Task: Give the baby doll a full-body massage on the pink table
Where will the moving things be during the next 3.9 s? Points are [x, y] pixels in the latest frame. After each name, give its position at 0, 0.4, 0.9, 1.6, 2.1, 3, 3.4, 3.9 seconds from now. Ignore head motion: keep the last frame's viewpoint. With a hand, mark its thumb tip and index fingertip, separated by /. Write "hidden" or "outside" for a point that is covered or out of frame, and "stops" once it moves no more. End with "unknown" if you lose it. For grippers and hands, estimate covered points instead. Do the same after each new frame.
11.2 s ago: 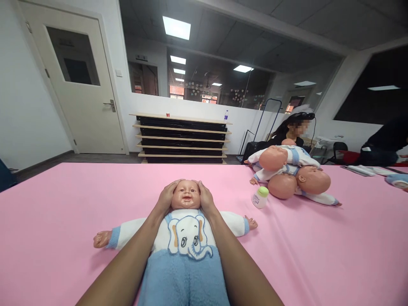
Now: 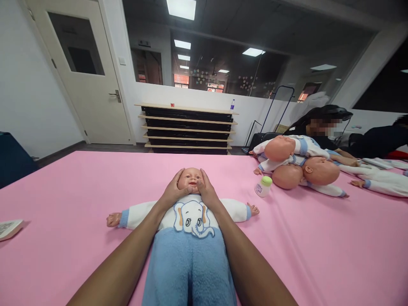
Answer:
left hand: [194, 188]/[186, 169] [194, 186]/[186, 169] [193, 185]/[187, 168] [194, 187]/[186, 169] [188, 178]/[186, 169] [188, 178]/[188, 169] [195, 187]/[187, 168] [195, 187]/[187, 168]
right hand: [202, 179]/[204, 169] [202, 179]/[204, 169] [194, 188]/[204, 168] [207, 176]/[203, 169] [195, 187]/[204, 169] [196, 185]/[204, 169] [197, 182]/[204, 169] [207, 176]/[203, 169]

